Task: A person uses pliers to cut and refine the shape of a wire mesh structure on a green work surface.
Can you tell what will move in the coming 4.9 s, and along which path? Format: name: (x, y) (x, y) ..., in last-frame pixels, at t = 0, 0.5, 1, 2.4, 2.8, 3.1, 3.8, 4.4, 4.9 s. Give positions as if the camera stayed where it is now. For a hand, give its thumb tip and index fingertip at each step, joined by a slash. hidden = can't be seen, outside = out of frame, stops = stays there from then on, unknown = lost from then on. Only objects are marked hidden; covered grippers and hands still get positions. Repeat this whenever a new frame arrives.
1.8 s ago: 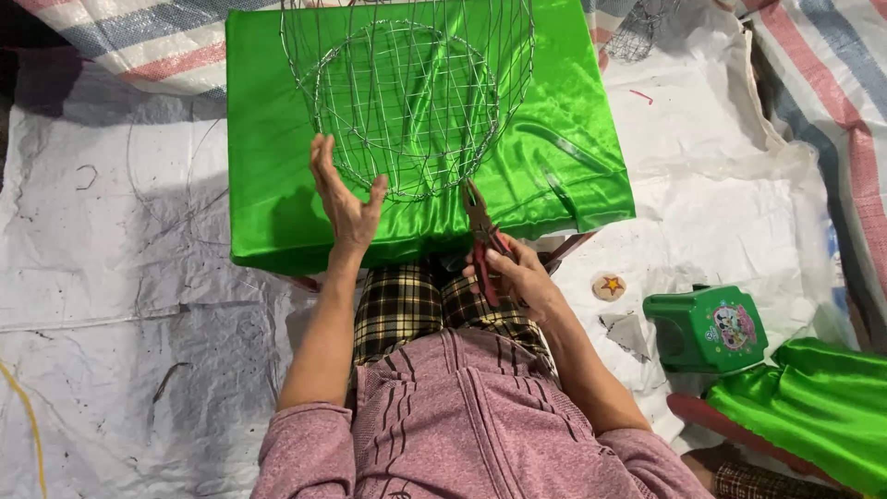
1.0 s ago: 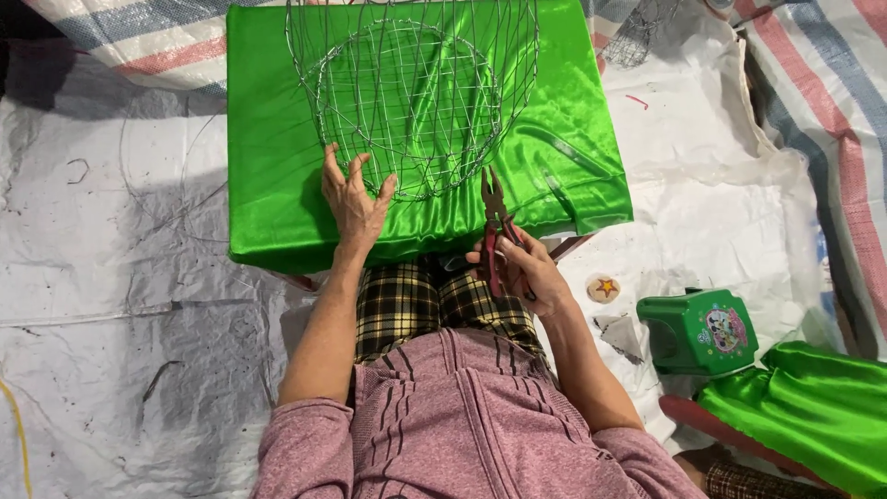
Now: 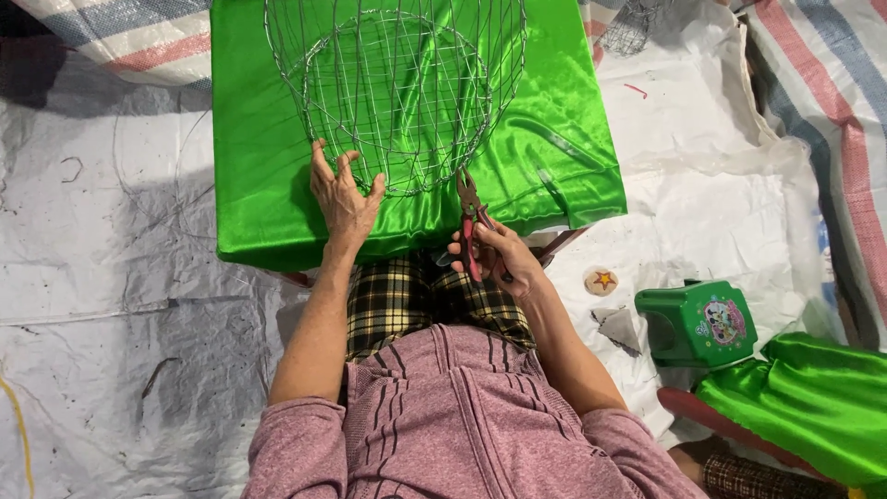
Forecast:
red-handled pliers: (473, 218) (467, 217) (466, 217) (451, 225) (450, 236) (444, 234) (436, 241) (431, 238) (438, 232)
right hand: (480, 224)/(472, 223) (475, 229)/(468, 228) (469, 227)/(465, 225) (457, 229)/(452, 231) (459, 242)/(452, 242) (452, 240)/(445, 240) (439, 247)/(437, 252) (440, 247)/(432, 245) (450, 248)/(436, 239)

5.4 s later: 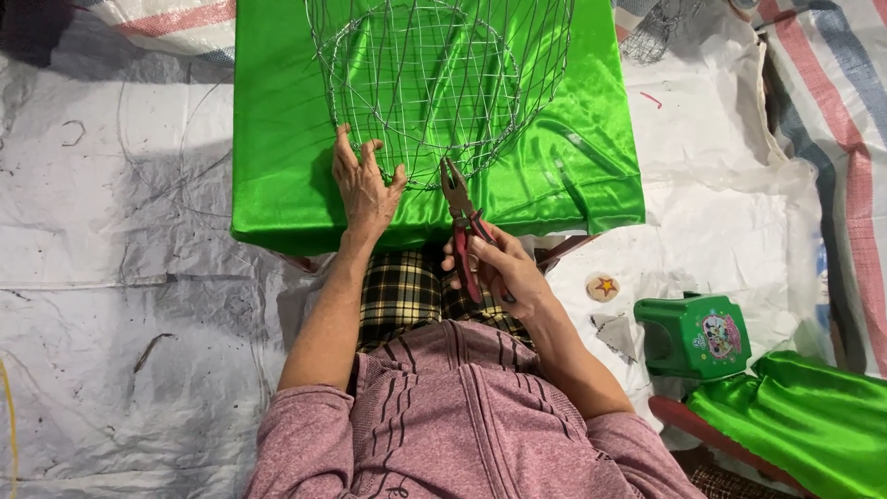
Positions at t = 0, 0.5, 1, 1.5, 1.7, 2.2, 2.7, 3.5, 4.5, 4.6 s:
red-handled pliers: (464, 218) (463, 218) (461, 222) (469, 221) (471, 217) (472, 211) (473, 212) (468, 207) (490, 219) (495, 219)
wire mesh basket: (434, 72) (433, 73) (433, 67) (432, 61) (434, 60) (437, 59) (436, 57) (441, 54) (438, 45) (440, 43)
right hand: (474, 236)/(464, 228) (475, 233)/(458, 225) (468, 236)/(455, 230) (482, 241)/(468, 229) (484, 237)/(469, 225) (483, 228)/(470, 220) (488, 228)/(473, 224) (469, 226)/(463, 219) (499, 247)/(489, 232) (502, 247)/(492, 232)

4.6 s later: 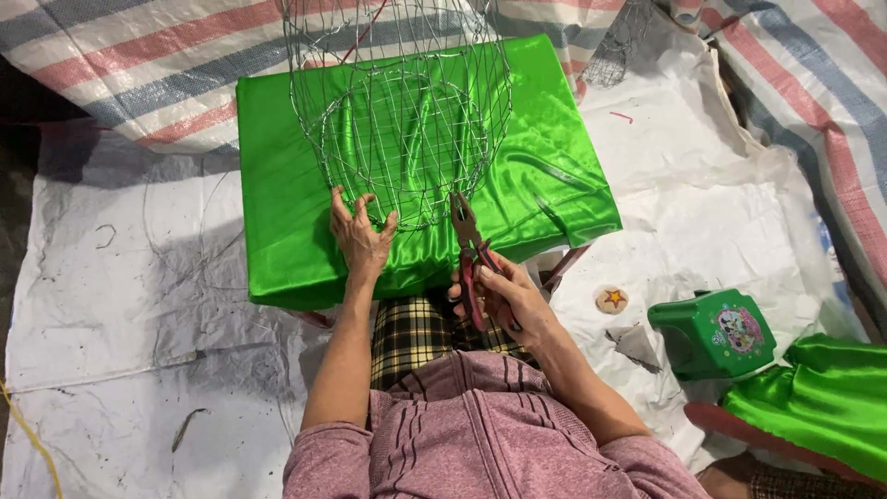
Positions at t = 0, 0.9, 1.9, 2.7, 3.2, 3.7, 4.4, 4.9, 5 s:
red-handled pliers: (473, 249) (462, 234) (451, 241) (448, 250) (431, 232) (424, 241) (365, 263) (335, 271) (326, 260)
left hand: (397, 213)/(373, 198) (395, 216)/(370, 199) (395, 216)/(370, 199) (395, 216)/(371, 200) (396, 216)/(370, 199) (397, 216)/(369, 199) (382, 258)/(391, 252) (350, 279)/(354, 270) (352, 275)/(346, 257)
right hand: (483, 274)/(473, 261) (476, 252)/(463, 248) (464, 255)/(449, 249) (465, 264)/(451, 262) (442, 239)/(433, 238) (441, 251)/(433, 257) (379, 302)/(383, 287) (509, 142)/(523, 114) (506, 108)/(529, 73)

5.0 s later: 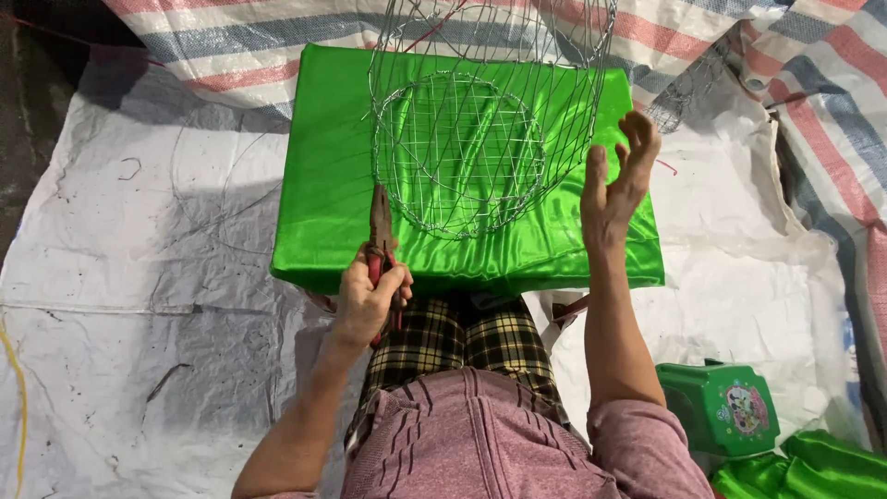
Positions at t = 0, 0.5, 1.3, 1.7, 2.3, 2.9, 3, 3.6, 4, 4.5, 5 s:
red-handled pliers: (381, 247) (391, 218) (387, 218) (390, 223) (389, 213) (359, 243) (362, 253) (396, 235) (399, 223) (402, 213) (382, 218)
left hand: (403, 267)/(400, 247) (392, 239)/(387, 215) (394, 229)/(381, 204) (398, 234)/(388, 208) (397, 223)/(386, 201) (370, 247)/(381, 235) (368, 252)/(381, 241) (407, 246)/(394, 218) (406, 233)/(395, 209) (403, 230)/(388, 202) (396, 231)/(377, 208)
right hand: (600, 141)/(631, 113) (565, 112)/(590, 81) (564, 113)/(589, 82) (569, 109)/(595, 78) (567, 112)/(593, 80) (568, 114)/(589, 83) (569, 115)/(590, 85) (570, 124)/(594, 87) (570, 123)/(595, 86) (572, 118)/(593, 86) (555, 126)/(589, 86)

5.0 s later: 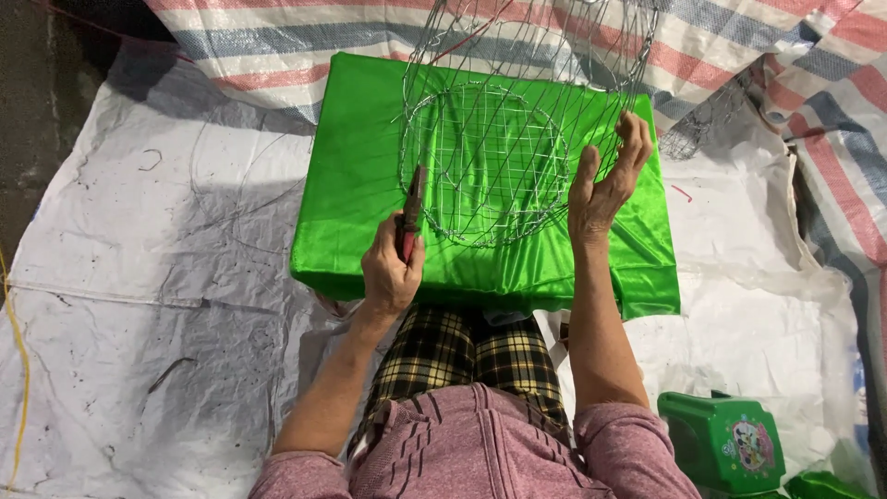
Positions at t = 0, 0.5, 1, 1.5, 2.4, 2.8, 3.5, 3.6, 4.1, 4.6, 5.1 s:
red-handled pliers: (410, 222) (370, 216) (376, 166) (382, 168) (354, 155) (354, 180) (367, 197) (373, 199) (498, 248) (577, 259) (642, 252)
wire mesh basket: (518, 116) (524, 114) (526, 110) (528, 109) (524, 107) (524, 107) (521, 107) (520, 101) stops
left hand: (423, 236)/(405, 212) (391, 232)/(373, 215) (393, 190)/(379, 181) (382, 193)/(377, 170) (371, 180)/(366, 168) (370, 203)/(369, 185) (385, 212)/(391, 195) (390, 216)/(399, 197) (520, 264)/(533, 242) (576, 281)/(586, 233) (558, 127)/(532, 89)
right hand: (593, 145)/(630, 107) (606, 141)/(623, 115) (600, 146)/(626, 116) (604, 143)/(627, 115) (604, 143)/(623, 112) (602, 142)/(623, 110) (597, 146)/(626, 114) (601, 150)/(652, 115) (501, 300)/(518, 256) (554, 309)/(572, 262) (627, 279)/(634, 251)

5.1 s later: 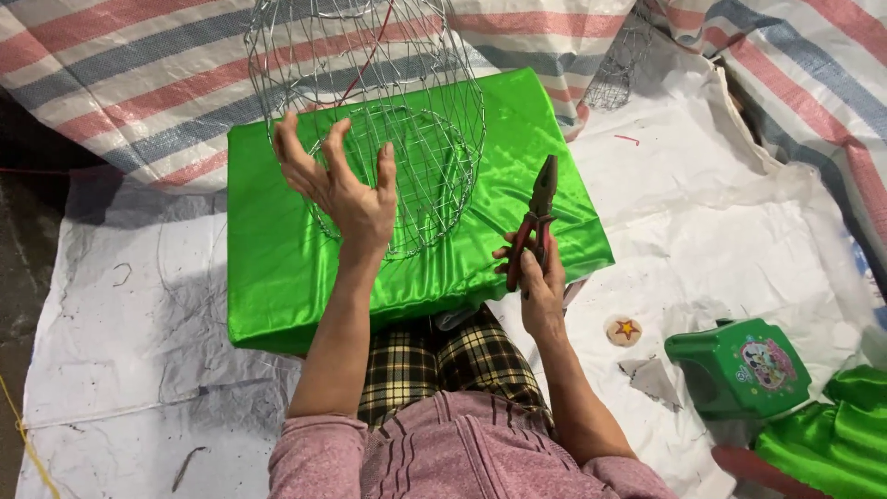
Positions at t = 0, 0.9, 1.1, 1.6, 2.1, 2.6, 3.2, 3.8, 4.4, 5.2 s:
red-handled pliers: (535, 222) (490, 221) (494, 211) (491, 217) (488, 230) (485, 228) (470, 233) (465, 238) (481, 234) (505, 212)
left hand: (391, 143)/(351, 120) (385, 129)/(372, 122) (385, 135)/(371, 124) (384, 138)/(372, 127) (382, 138)/(373, 129) (391, 145)/(367, 127) (392, 164)/(370, 149) stops
right hand: (528, 252)/(530, 222) (488, 245)/(501, 214) (490, 235)/(505, 203) (488, 242)/(501, 211) (485, 253)/(498, 222) (483, 255)/(492, 223) (471, 258)/(477, 228) (469, 260)/(468, 230) (476, 259)/(474, 252) (497, 237)/(495, 231)

